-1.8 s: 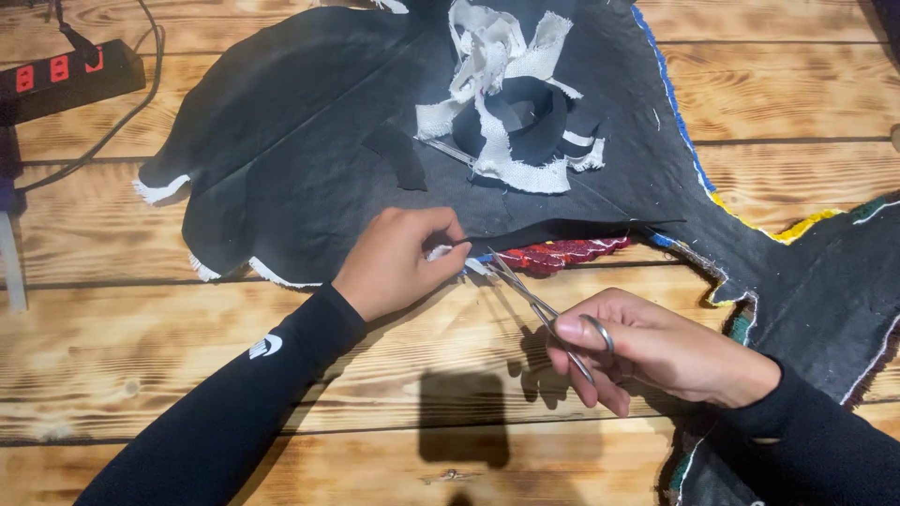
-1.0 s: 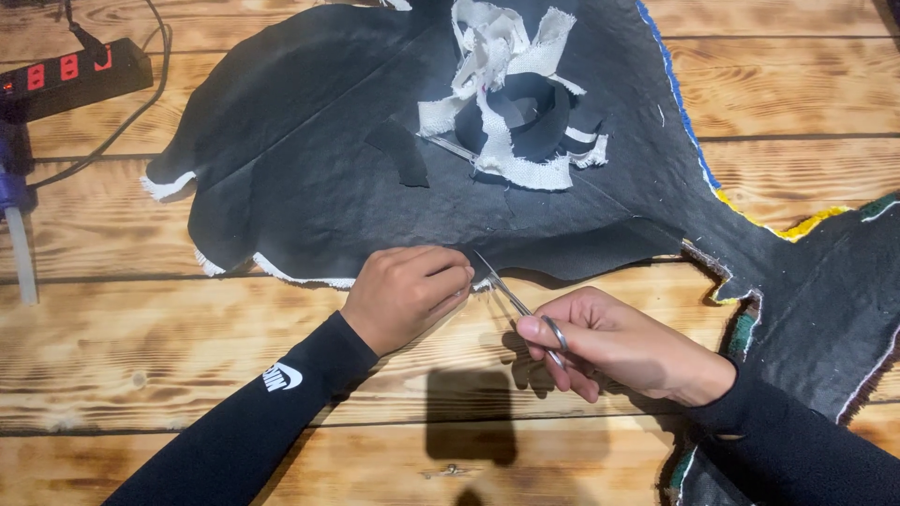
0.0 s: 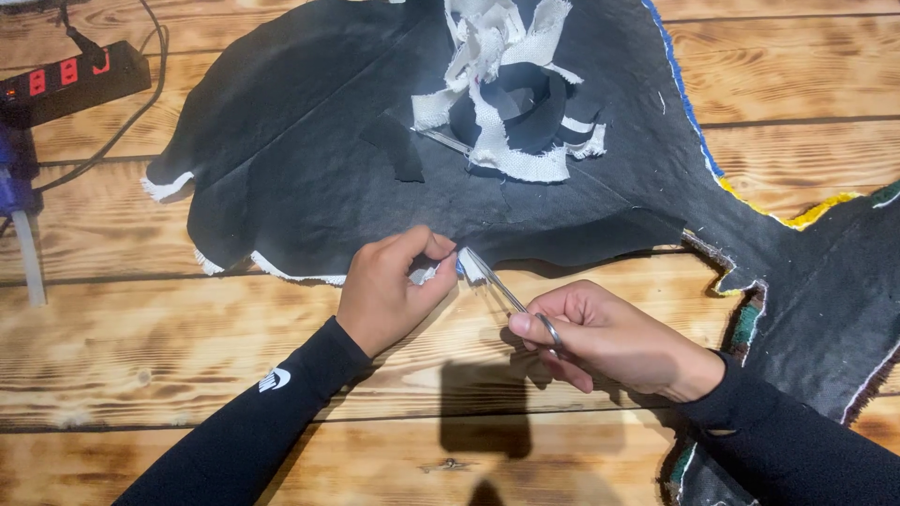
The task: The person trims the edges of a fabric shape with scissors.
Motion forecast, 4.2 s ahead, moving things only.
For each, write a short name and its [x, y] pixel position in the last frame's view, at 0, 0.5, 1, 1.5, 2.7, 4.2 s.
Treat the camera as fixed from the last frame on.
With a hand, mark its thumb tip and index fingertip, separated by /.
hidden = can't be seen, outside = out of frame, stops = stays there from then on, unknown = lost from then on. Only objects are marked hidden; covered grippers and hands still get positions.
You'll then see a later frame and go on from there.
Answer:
metal scissors: [517, 305] [513, 303] [509, 303] [509, 300] [488, 208] [504, 190]
left hand: [453, 262]/[439, 257] [453, 261]/[435, 259] [455, 273]/[440, 269] [447, 263]/[427, 262] [438, 252]/[416, 247] [464, 233]/[462, 228]
right hand: [516, 323]/[540, 356] [509, 320]/[540, 360] [503, 327]/[532, 359] [505, 310]/[531, 353] [487, 227]/[502, 201] [506, 242]/[536, 226]

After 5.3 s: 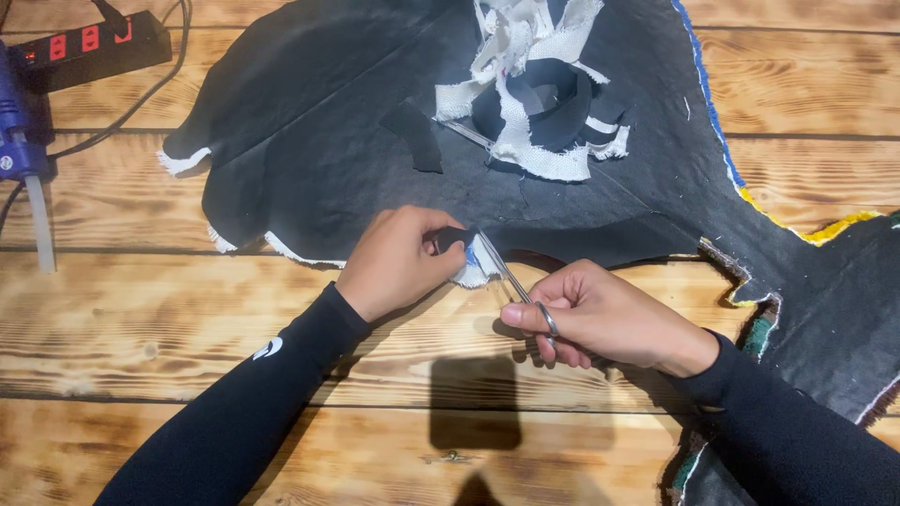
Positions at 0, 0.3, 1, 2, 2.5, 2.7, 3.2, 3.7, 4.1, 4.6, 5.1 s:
metal scissors: [522, 292] [513, 293] [503, 296] [522, 184] [513, 196] [497, 253] [547, 240] [562, 284] [507, 234] [493, 168] [483, 128]
left hand: [464, 250]/[464, 232] [466, 258]/[467, 242] [464, 262]/[466, 242] [468, 258]/[477, 236] [471, 261]/[481, 243] [468, 267]/[483, 242] [475, 260]/[478, 237] [466, 248]/[466, 239] [464, 248]/[467, 238] [464, 260]/[487, 242] [463, 261]/[485, 240]
right hand: [507, 312]/[538, 349] [497, 318]/[524, 353] [483, 326]/[517, 358] [516, 230]/[532, 219] [527, 228]/[541, 200] [499, 278]/[502, 246] [538, 266]/[553, 241] [543, 336]/[584, 328] [522, 259]/[532, 242] [517, 198]/[523, 181] [518, 168]/[531, 149]

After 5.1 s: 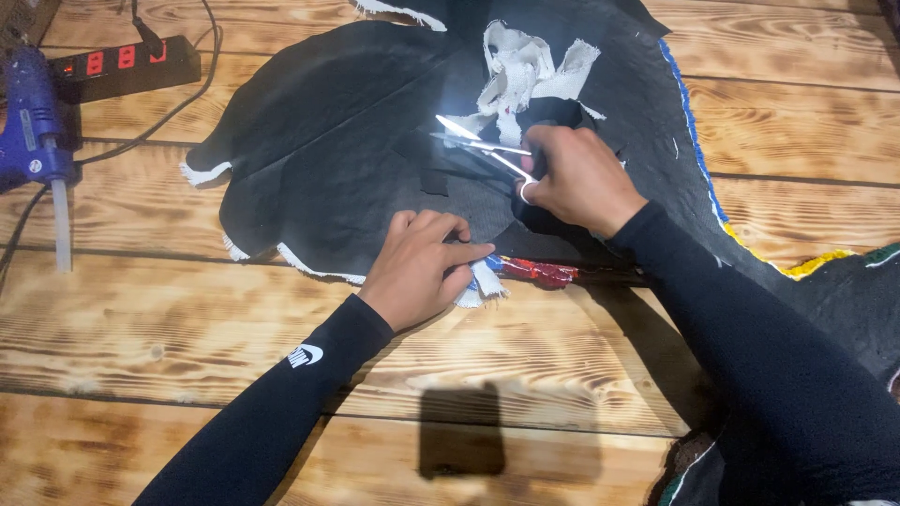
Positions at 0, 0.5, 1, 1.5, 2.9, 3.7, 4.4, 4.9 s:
metal scissors: [492, 150] [505, 219] [507, 221] [498, 236] [568, 285] [509, 319] [486, 316] [486, 322]
slim silver utility knife: [475, 150] [492, 221] [495, 246] [497, 246] [523, 214] stops
left hand: [468, 269]/[489, 252] [468, 266]/[484, 248] [474, 268]/[473, 253] [477, 268]/[477, 251] [475, 258]/[481, 244] [470, 257]/[469, 255] stops
right hand: [522, 188]/[535, 171] [528, 251]/[552, 234] [518, 260]/[555, 247] [529, 265]/[548, 251] [560, 345]/[595, 349] [515, 332]/[514, 377] [484, 336]/[487, 379] [474, 354]/[482, 399]

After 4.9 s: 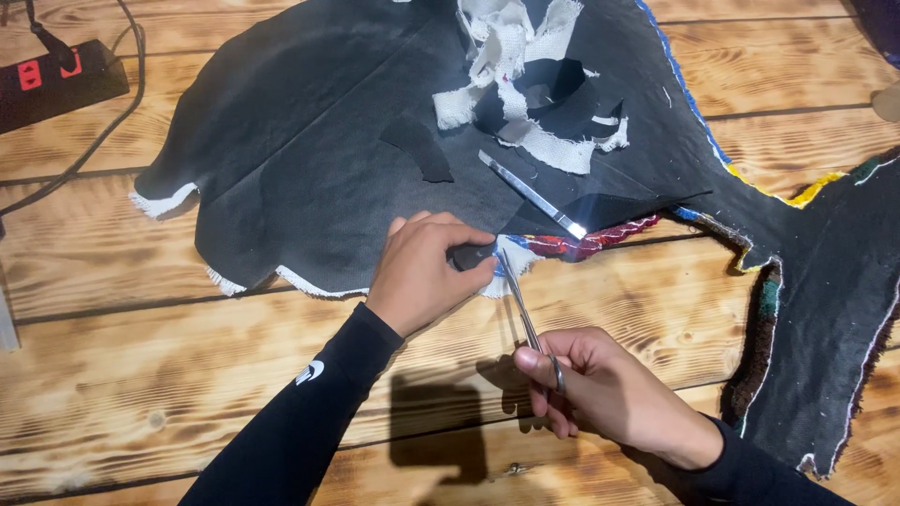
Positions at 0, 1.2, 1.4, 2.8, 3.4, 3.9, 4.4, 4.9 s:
metal scissors: [525, 318] [524, 304] [527, 306] [518, 319] [516, 315] [515, 314] [567, 313] [541, 355]
left hand: [494, 267]/[487, 247] [492, 265]/[487, 246] [492, 263]/[487, 247] [487, 255]/[488, 247] [487, 254]/[491, 246] [489, 254]/[490, 246] [505, 278]/[514, 248] [501, 258]/[493, 245]
right hand: [523, 354]/[540, 400] [532, 328]/[526, 371] [543, 325]/[528, 369] [506, 349]/[512, 383] [501, 347]/[509, 379] [504, 344]/[511, 379] [556, 350]/[559, 383] [528, 400]/[585, 426]

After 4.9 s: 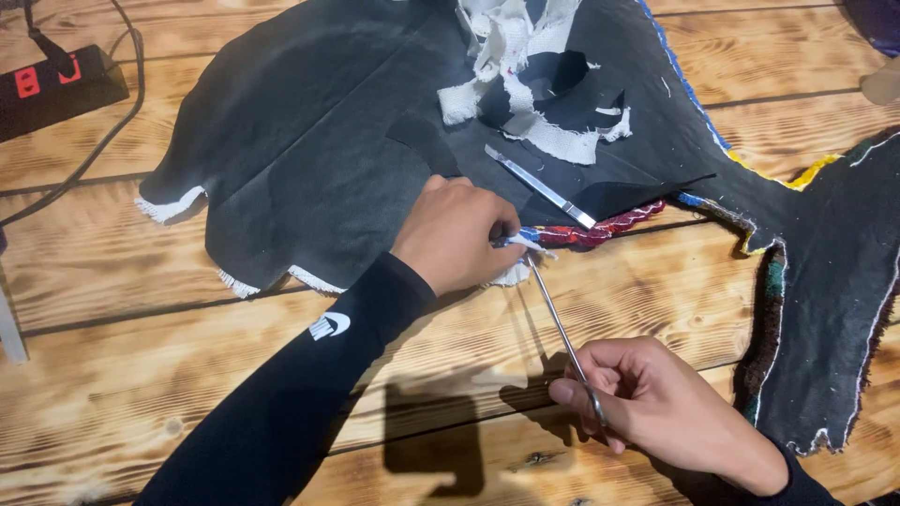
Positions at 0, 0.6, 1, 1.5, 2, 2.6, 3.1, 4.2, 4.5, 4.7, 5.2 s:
metal scissors: [565, 342] [538, 322] [533, 319] [532, 317] [524, 315] [526, 324] [529, 317] [536, 320] [534, 318] [537, 316] [554, 312]
left hand: [520, 248]/[510, 235] [521, 236]/[513, 231] [524, 241]/[517, 235] [527, 244]/[522, 238] [530, 244]/[524, 237] [543, 256]/[517, 242] [498, 252]/[490, 251] [517, 267]/[511, 242] stops
right hand: [555, 387]/[614, 408] [520, 364]/[591, 390] [512, 362]/[584, 384] [509, 358]/[571, 380] [504, 359]/[552, 387] [500, 362]/[558, 394] [505, 355]/[565, 389] [517, 346]/[523, 374] [517, 345]/[524, 373] [521, 341]/[529, 375] [538, 337]/[551, 373]

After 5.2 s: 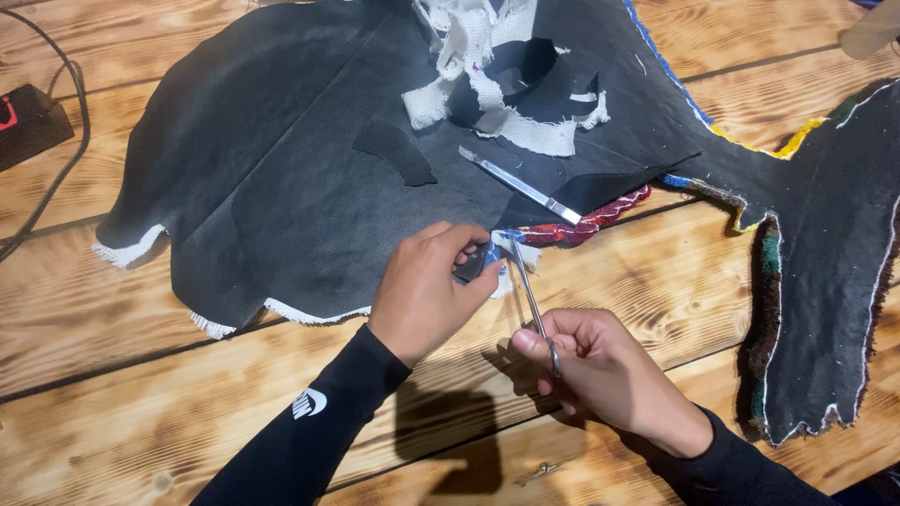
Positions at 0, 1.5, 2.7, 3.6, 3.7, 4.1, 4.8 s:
metal scissors: [534, 309] [536, 298] [514, 312] [517, 316] [517, 313] stops
right hand: [520, 337]/[536, 372] [539, 317]/[547, 358] [498, 354]/[556, 378] [501, 346]/[516, 377] [500, 342]/[517, 376] [500, 346]/[517, 377] [504, 336]/[515, 365]

